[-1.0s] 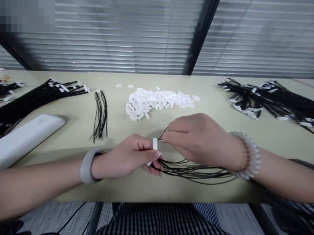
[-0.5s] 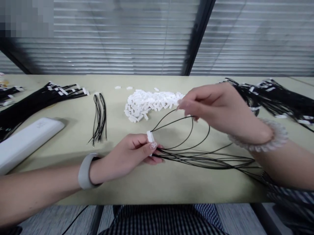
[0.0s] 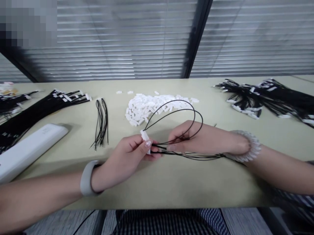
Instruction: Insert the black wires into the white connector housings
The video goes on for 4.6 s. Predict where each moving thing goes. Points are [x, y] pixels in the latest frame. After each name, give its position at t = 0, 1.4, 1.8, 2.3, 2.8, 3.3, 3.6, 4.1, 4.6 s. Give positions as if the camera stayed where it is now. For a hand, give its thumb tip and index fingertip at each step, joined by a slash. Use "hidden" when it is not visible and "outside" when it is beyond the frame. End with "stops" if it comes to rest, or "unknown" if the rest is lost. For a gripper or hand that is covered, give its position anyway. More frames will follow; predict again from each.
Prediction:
white connector housing: [145, 136] [149, 138] [151, 141] [151, 143] [151, 147] [148, 137] [148, 136] stops
black wire bundle with white plug: [182, 141] [177, 153] [177, 159] [176, 162] [178, 167] [169, 149] [172, 148] [172, 146] [183, 144]
left hand: [153, 141]/[158, 147] [157, 146]/[157, 153] [160, 150]/[160, 157] [161, 151]/[161, 163] [163, 156]/[161, 169] [156, 143]/[159, 150] [156, 142]/[158, 150] [153, 139]/[156, 145] [155, 140]/[157, 146]
right hand: [171, 150]/[172, 154] [176, 132]/[172, 135] [168, 137]/[163, 140] [170, 139]/[163, 143] [161, 138]/[157, 144] [173, 153]/[183, 157] [185, 142]/[190, 151] [179, 147]/[182, 147] [227, 92]/[215, 77]

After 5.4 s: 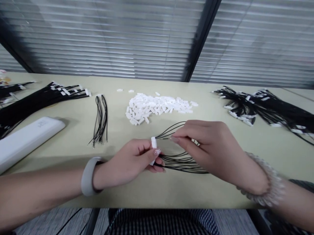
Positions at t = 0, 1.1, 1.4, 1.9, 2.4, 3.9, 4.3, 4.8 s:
white connector housing: [154, 142] [155, 148] [155, 147] [155, 148] [146, 133] [143, 129] [153, 141] [152, 140]
black wire bundle with white plug: [181, 158] [180, 168] [184, 174] [185, 180] [180, 151] [178, 137] [180, 159] [181, 159]
left hand: [163, 151]/[163, 161] [166, 157]/[162, 170] [164, 157]/[161, 170] [163, 160]/[159, 170] [153, 139]/[155, 146] [152, 135]/[155, 140] [160, 151]/[162, 159] [158, 149]/[161, 156]
right hand: [180, 138]/[176, 143] [180, 144]/[173, 147] [174, 148]/[172, 149] [172, 147]/[170, 150] [189, 140]/[193, 148] [224, 107]/[235, 71] [180, 138]/[175, 141] [186, 138]/[183, 145]

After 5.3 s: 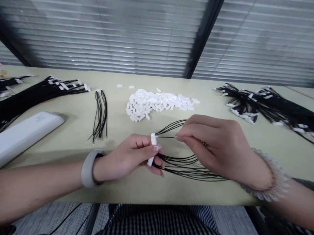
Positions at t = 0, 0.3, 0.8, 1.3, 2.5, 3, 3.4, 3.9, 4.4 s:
white connector housing: [154, 139] [154, 140] [155, 142] [154, 138] [154, 138] [155, 140] [154, 141] [158, 145] [158, 146]
black wire bundle with white plug: [184, 159] [183, 160] [185, 166] [182, 160] [179, 151] [178, 153] [178, 154] [181, 166] [178, 167]
left hand: [160, 148]/[163, 156] [160, 149]/[163, 157] [162, 151]/[163, 161] [161, 146]/[163, 155] [164, 146]/[163, 156] [164, 148]/[163, 160] [164, 151]/[163, 161] [167, 154]/[165, 167] [167, 155]/[167, 168]
right hand: [186, 137]/[181, 141] [188, 137]/[180, 140] [183, 138]/[178, 141] [182, 137]/[183, 135] [180, 133]/[175, 137] [178, 131]/[179, 138] [177, 132]/[179, 140] [172, 137]/[172, 141] [176, 146]/[183, 150]

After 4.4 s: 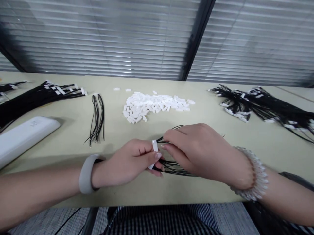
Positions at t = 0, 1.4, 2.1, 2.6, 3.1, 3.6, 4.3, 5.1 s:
white connector housing: [155, 146] [144, 138] [145, 143] [137, 125] [144, 130] [147, 135] [146, 135] [137, 125]
black wire bundle with white plug: [175, 166] [190, 143] [194, 148] [174, 122] [175, 133] [173, 145] [171, 151] [163, 131]
left hand: [163, 154]/[164, 167] [151, 143]/[158, 148] [153, 148]/[158, 161] [146, 131]/[149, 138] [151, 134]/[155, 143] [150, 141]/[154, 151] [150, 142]/[154, 152] [141, 128]/[146, 136]
right hand: [172, 145]/[179, 149] [168, 154]/[157, 149] [171, 151]/[175, 148] [213, 94]/[205, 87] [184, 129]/[177, 130] [173, 135]/[166, 140] [173, 139]/[168, 144] [171, 144]/[183, 150]

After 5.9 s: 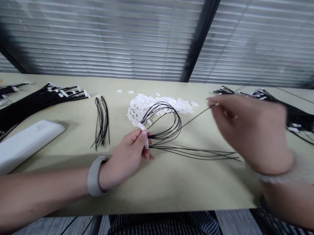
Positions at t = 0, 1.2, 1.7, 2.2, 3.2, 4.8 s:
white connector housing: [141, 127] [153, 140] [142, 129] [143, 130] [145, 133] [143, 133]
black wire bundle with white plug: [171, 132] [173, 144] [175, 131] [176, 131] [184, 137] [183, 134]
left hand: [149, 132]/[153, 140] [159, 144]/[161, 155] [149, 133]/[153, 139] [150, 135]/[155, 141] [152, 139]/[158, 146] [150, 137]/[155, 143]
right hand: [214, 113]/[208, 108] [170, 142]/[169, 144] [184, 140]/[186, 146] [162, 151]/[150, 151] [162, 158]/[154, 163] [175, 157]/[169, 152]

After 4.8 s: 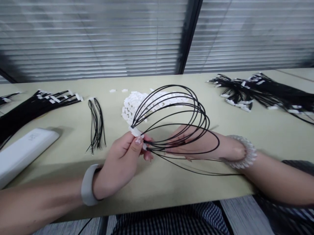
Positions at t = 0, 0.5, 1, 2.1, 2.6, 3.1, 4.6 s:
white connector housing: [135, 132] [133, 130] [134, 129] [136, 127] [137, 126] [142, 132] [148, 137]
black wire bundle with white plug: [177, 129] [175, 126] [173, 126] [169, 124] [170, 128] [169, 141] [169, 154]
left hand: [142, 136]/[150, 141] [140, 135]/[148, 139] [140, 133]/[148, 137] [141, 131]/[147, 136] [144, 131]/[148, 138] [149, 136]/[154, 144] [154, 144]/[156, 156]
right hand: [170, 153]/[165, 148] [168, 149]/[162, 149] [172, 147]/[156, 147] [183, 137]/[182, 139] [200, 104]/[189, 89] [178, 131]/[176, 136] [172, 153]/[172, 151]

